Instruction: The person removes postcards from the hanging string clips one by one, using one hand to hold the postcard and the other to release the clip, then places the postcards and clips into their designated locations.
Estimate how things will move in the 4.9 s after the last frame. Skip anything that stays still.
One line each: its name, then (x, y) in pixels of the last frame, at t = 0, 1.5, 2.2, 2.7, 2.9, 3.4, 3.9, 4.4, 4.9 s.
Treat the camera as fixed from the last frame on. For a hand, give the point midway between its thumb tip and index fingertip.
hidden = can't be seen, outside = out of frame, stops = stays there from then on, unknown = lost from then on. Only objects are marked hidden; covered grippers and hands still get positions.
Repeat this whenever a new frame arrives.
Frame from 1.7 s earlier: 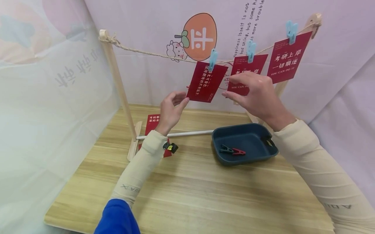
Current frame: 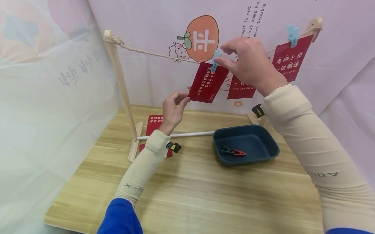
red postcard with sideways text: (209, 83) (209, 83) (210, 83) (209, 84) (207, 84) (203, 84) (199, 85) (197, 86) (196, 87)
light blue clothespin: (216, 60) (215, 62) (218, 60) (220, 54) (220, 56) (221, 63) (225, 75) (226, 85) (228, 92)
left hand: (193, 96) (194, 96) (194, 96) (193, 97) (193, 98) (190, 99) (188, 100) (186, 101) (185, 102)
right hand: (221, 54) (217, 53) (219, 49) (222, 42) (224, 44) (224, 58) (226, 73) (227, 84) (230, 92)

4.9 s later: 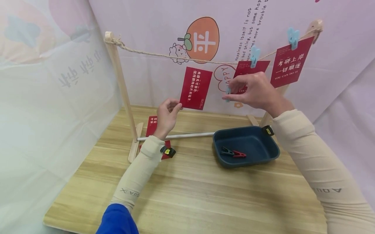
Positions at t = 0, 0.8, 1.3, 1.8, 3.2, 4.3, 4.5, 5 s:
red postcard with sideways text: (196, 88) (193, 91) (191, 93) (189, 95) (185, 100) (181, 109) (179, 110) (179, 114)
light blue clothespin: (229, 94) (232, 105) (235, 111) (239, 116) (246, 134) hidden hidden hidden
left hand: (185, 103) (182, 105) (181, 107) (180, 108) (177, 114) (175, 119) (173, 121) (173, 123)
right hand: (230, 93) (233, 105) (236, 111) (239, 114) (246, 135) (246, 148) (246, 149) (247, 153)

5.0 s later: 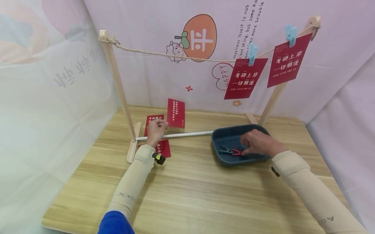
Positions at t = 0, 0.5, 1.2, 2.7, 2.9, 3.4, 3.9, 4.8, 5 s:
red postcard with sideways text: (176, 114) (177, 115) (180, 119) (178, 122) (177, 127) stops
left hand: (171, 122) (172, 123) (171, 125) (171, 127) (171, 125) (176, 121) (183, 117) (189, 113) (192, 111)
right hand: (246, 151) (247, 153) (246, 155) (242, 141) (242, 138) (240, 133) (241, 128) (247, 110) (250, 105)

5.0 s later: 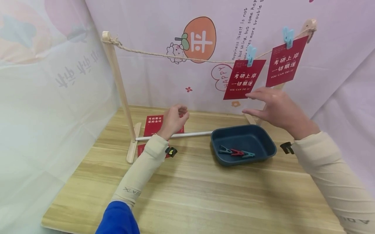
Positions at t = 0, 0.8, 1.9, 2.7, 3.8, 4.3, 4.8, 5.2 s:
red "You can do it" postcard: (244, 79) (244, 79) (243, 79) (244, 79) (241, 83) (235, 83) (231, 84) (228, 85)
light blue clothespin: (251, 56) (251, 56) (250, 56) (251, 56) (251, 52) (251, 60) (250, 73) (248, 84)
left hand: (192, 111) (210, 104) (230, 99) (231, 99) (227, 101) (223, 101) (219, 102) (218, 103)
right hand: (248, 105) (254, 72) (254, 47) (253, 50) (257, 41) (254, 54) (251, 70) (247, 82)

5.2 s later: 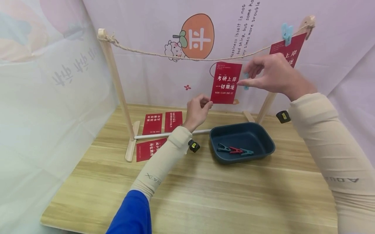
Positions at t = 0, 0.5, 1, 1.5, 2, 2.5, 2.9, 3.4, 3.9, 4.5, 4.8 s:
red "You can do it" postcard: (226, 83) (219, 85) (214, 88) (210, 92) (205, 98) (202, 105) (201, 109) (199, 113) (197, 116) (197, 120) (197, 121)
light blue clothespin: (247, 82) (244, 92) (244, 103) (246, 113) (245, 124) hidden hidden hidden hidden hidden (244, 147)
left hand: (216, 101) (211, 103) (207, 105) (203, 108) (199, 114) (198, 119) (196, 122) (195, 124) (194, 125) (191, 126) (190, 125)
right hand: (246, 80) (243, 91) (244, 103) (245, 113) (243, 123) (243, 132) (243, 138) (244, 143) (243, 145) (242, 145) (240, 141)

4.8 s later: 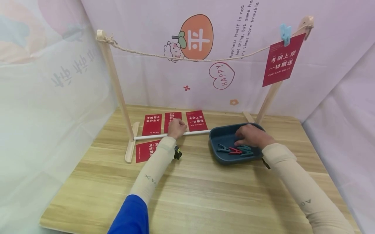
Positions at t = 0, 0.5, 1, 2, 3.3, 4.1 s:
left hand: (189, 125) (188, 123) (188, 117) (210, 106) (244, 96) (264, 86)
right hand: (239, 141) (236, 133) (233, 121) (248, 103) (297, 41) (293, 26)

